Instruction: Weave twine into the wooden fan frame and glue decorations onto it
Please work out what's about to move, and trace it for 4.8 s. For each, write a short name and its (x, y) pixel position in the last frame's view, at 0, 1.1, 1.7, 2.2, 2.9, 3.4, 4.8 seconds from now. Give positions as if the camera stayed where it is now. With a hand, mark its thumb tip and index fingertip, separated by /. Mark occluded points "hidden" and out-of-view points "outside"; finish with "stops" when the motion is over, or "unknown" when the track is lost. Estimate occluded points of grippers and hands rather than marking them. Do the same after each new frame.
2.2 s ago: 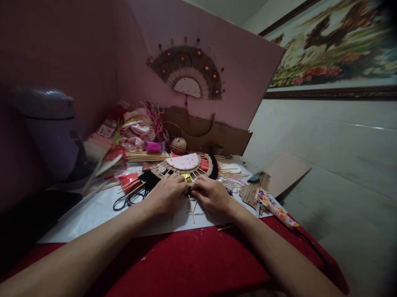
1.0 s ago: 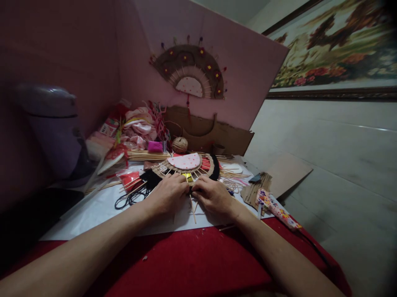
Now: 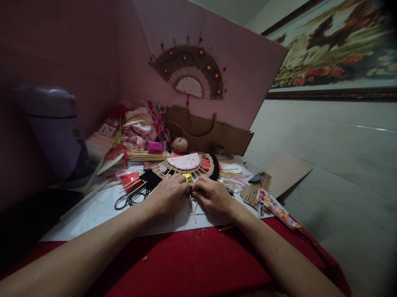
floral patterned hot glue gun: (272, 204) (272, 204) (272, 204) (272, 204) (272, 202) (273, 197) (297, 183)
right hand: (194, 193)/(193, 193) (196, 193)/(191, 193) (197, 194)/(192, 195) (212, 171)/(210, 172) (271, 209)/(270, 205) (273, 205)/(271, 196) (280, 188)/(278, 195)

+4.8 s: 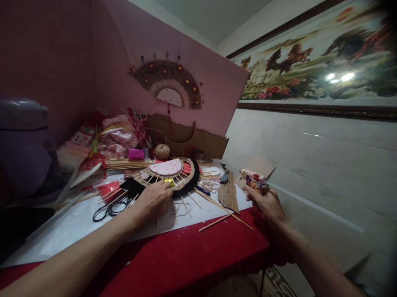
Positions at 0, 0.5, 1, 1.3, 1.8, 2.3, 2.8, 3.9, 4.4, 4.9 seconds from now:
floral patterned hot glue gun: (254, 181) (198, 197) (190, 198) stops
right hand: (245, 186)/(245, 192) (193, 205)/(202, 218) (183, 207)/(193, 214) (184, 204)/(192, 213) (184, 204)/(191, 213) (184, 205)/(189, 212) stops

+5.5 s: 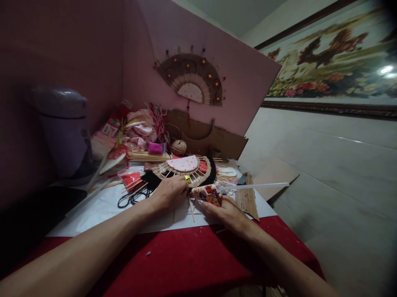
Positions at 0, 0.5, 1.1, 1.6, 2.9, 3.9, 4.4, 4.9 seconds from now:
floral patterned hot glue gun: (209, 195) (211, 193) (261, 182) (260, 198) (263, 205) stops
right hand: (203, 201)/(204, 208) (207, 199)/(205, 204) (253, 185)/(254, 197) (265, 205)/(257, 194) (196, 194)/(192, 191) (193, 193)/(192, 193) stops

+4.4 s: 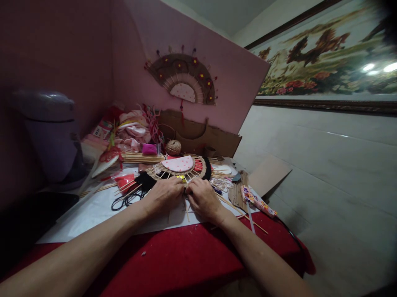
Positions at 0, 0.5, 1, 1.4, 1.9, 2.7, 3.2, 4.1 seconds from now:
left hand: (180, 191)/(181, 194) (181, 192)/(182, 197) (179, 195)/(179, 202) (179, 196)/(178, 203) (179, 195)/(179, 202) (177, 191)/(180, 198) (176, 187)/(180, 194) (173, 186)/(181, 191)

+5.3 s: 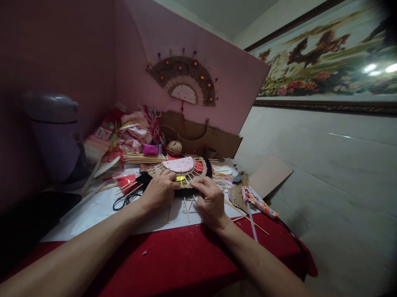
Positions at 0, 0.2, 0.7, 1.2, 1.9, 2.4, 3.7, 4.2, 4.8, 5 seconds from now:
left hand: (174, 186)/(182, 190) (175, 185)/(182, 189) (183, 198)/(189, 201) (174, 178)/(182, 179) (172, 178)/(180, 178) (167, 185)/(172, 192) (154, 183)/(160, 189) (155, 188)/(162, 196) (158, 177)/(167, 178) (161, 185)/(165, 188)
right hand: (200, 191)/(188, 185) (208, 184)/(200, 176) (219, 172)/(212, 176) (212, 172)/(207, 175) (199, 180)/(195, 181) (197, 181)/(195, 182) (184, 196)/(182, 200) (182, 198)/(181, 202) (187, 190)/(187, 194) (188, 190)/(187, 194)

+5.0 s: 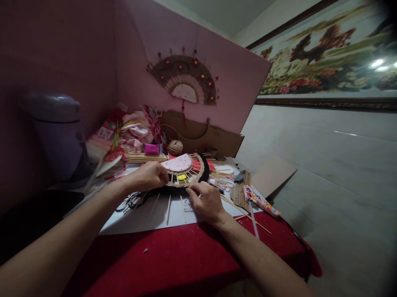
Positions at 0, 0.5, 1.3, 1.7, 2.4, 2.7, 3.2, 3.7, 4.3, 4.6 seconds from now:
left hand: (162, 183)/(166, 186) (162, 192)/(165, 197) stops
right hand: (188, 189)/(188, 193) (188, 189)/(188, 193) (188, 189)/(188, 193) (188, 189)/(188, 193) (188, 189)/(188, 193) (188, 189)/(189, 193) (204, 173)/(203, 181) (253, 186)/(252, 189) (258, 201)/(251, 191) (260, 202)/(253, 185)

